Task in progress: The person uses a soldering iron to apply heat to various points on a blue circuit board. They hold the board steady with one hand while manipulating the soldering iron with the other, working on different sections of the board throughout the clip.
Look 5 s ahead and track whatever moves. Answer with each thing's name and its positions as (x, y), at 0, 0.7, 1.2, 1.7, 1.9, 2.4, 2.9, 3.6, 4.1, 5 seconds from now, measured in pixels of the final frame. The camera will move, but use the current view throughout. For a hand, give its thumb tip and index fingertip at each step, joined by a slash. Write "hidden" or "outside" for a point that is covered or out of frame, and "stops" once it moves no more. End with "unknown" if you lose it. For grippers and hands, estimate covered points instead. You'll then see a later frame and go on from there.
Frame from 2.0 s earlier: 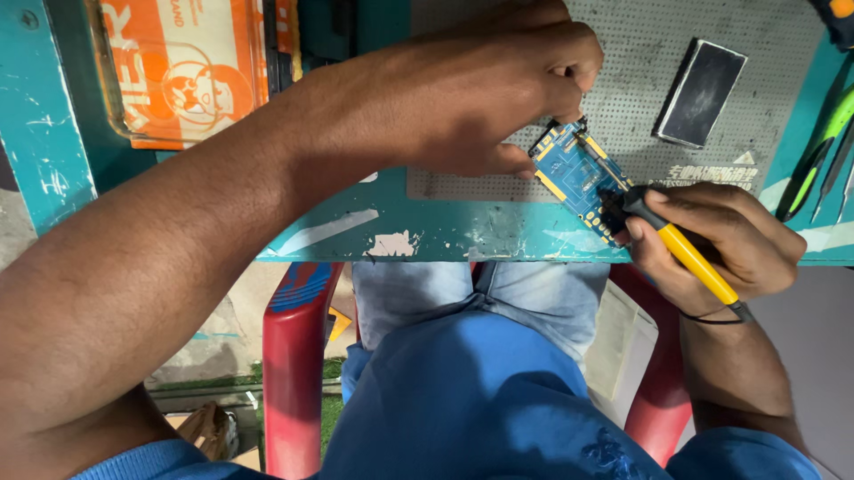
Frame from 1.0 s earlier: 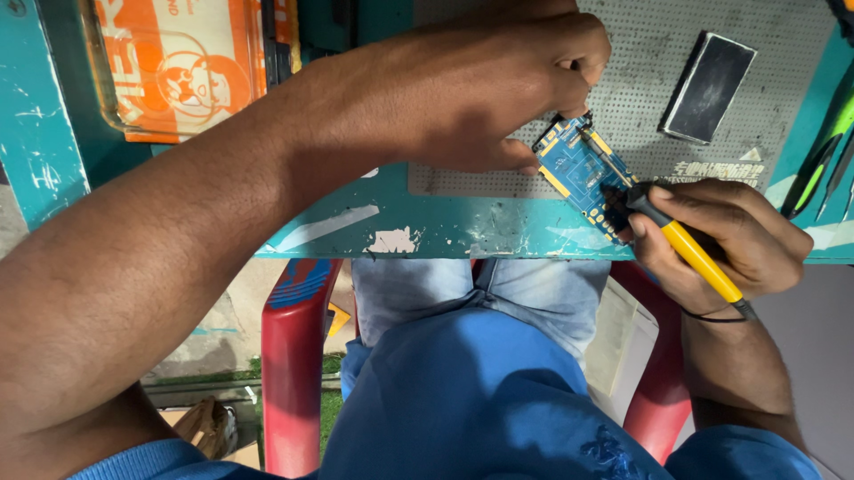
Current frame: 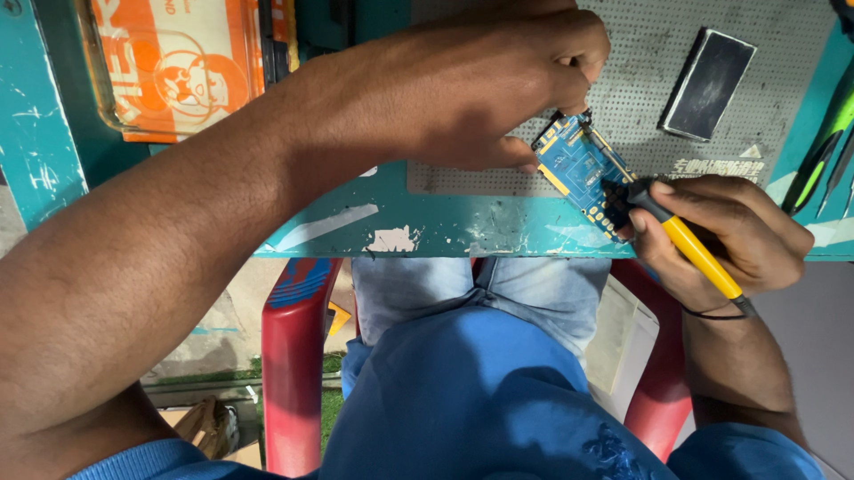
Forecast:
yellow-handled soldering iron: (677, 229) (675, 228) (676, 230) (675, 228) (676, 230) (675, 233) (679, 228) (679, 229) (677, 234) (667, 244)

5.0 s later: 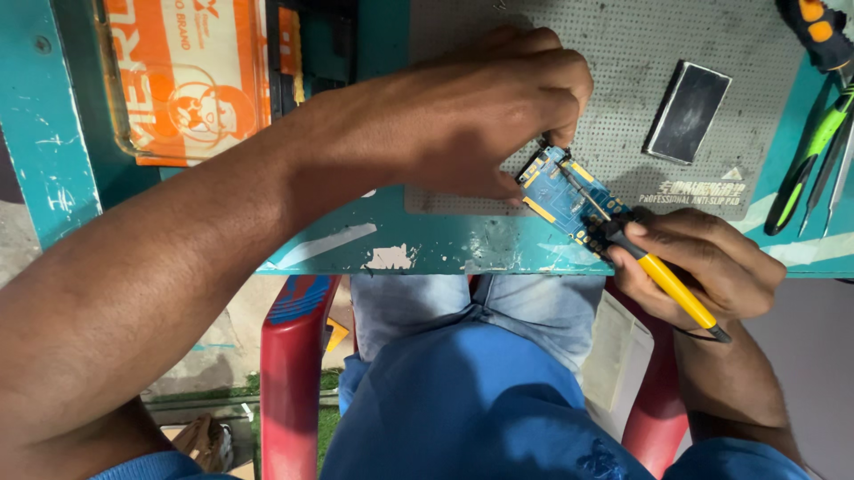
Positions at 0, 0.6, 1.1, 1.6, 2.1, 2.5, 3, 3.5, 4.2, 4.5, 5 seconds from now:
left hand: (515, 203)/(558, 145) (515, 207)/(554, 144) (511, 202)/(536, 149) (511, 197)/(537, 147) (516, 189)/(540, 147) (515, 196)/(544, 151) (522, 198)/(546, 151) (520, 189)/(546, 150) stops

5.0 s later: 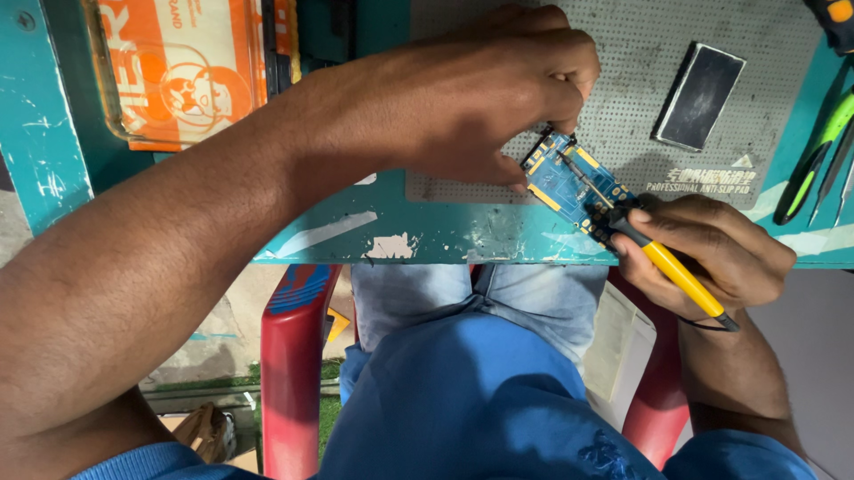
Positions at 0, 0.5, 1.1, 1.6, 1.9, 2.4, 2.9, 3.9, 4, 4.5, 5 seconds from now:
left hand: (518, 173)/(550, 137) (519, 182)/(554, 138) (520, 187)/(554, 139) (522, 183)/(552, 140) (520, 186)/(549, 140) (522, 183)/(552, 134) (524, 184)/(555, 128) (518, 200)/(551, 152) (517, 200)/(535, 160) (521, 200)/(525, 166) (527, 197)/(524, 170)
right hand: (613, 235)/(645, 210) (614, 232)/(647, 211) (613, 233)/(646, 211) (610, 232)/(644, 210) (613, 232)/(643, 210) (623, 233)/(654, 211) (629, 238)/(661, 219) (620, 242)/(652, 235) (622, 243)/(654, 234) (619, 239)/(655, 228) (618, 241)/(652, 226)

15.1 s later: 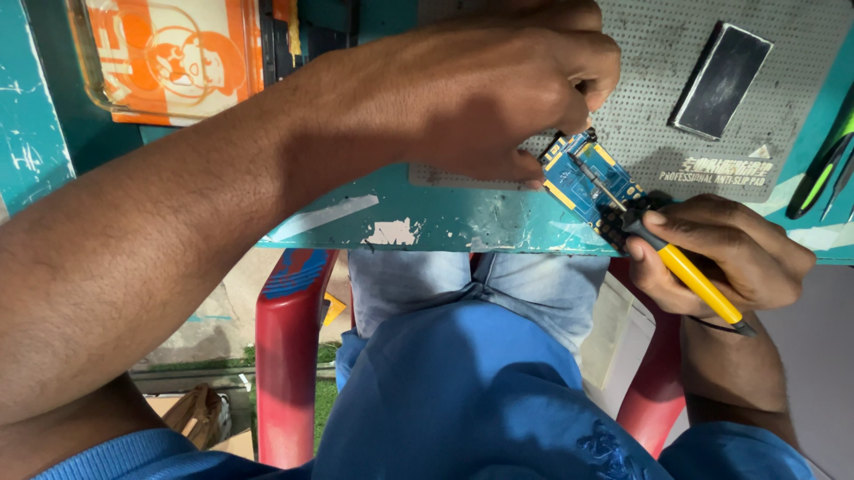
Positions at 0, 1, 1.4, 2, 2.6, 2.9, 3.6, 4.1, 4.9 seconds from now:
yellow-handled soldering iron: (670, 255) (699, 245) (669, 251) (659, 250) (648, 253) (639, 255) (625, 257) stops
blue circuit board: (598, 187) (620, 157) (617, 156) (615, 158) stops
left hand: (525, 183)/(544, 133) (535, 183)/(569, 105) (539, 180)/(577, 101) (537, 175)/(583, 104) (528, 176)/(584, 111) (528, 176)/(577, 109) (532, 176)/(565, 117) (531, 178)/(568, 114) (528, 180)/(572, 114)
right hand: (626, 230)/(663, 219) (663, 220)/(695, 206) (635, 224)/(669, 216) (621, 227)/(655, 218) (608, 229)/(642, 222) (606, 232)/(634, 224) (591, 232)/(621, 226) stops

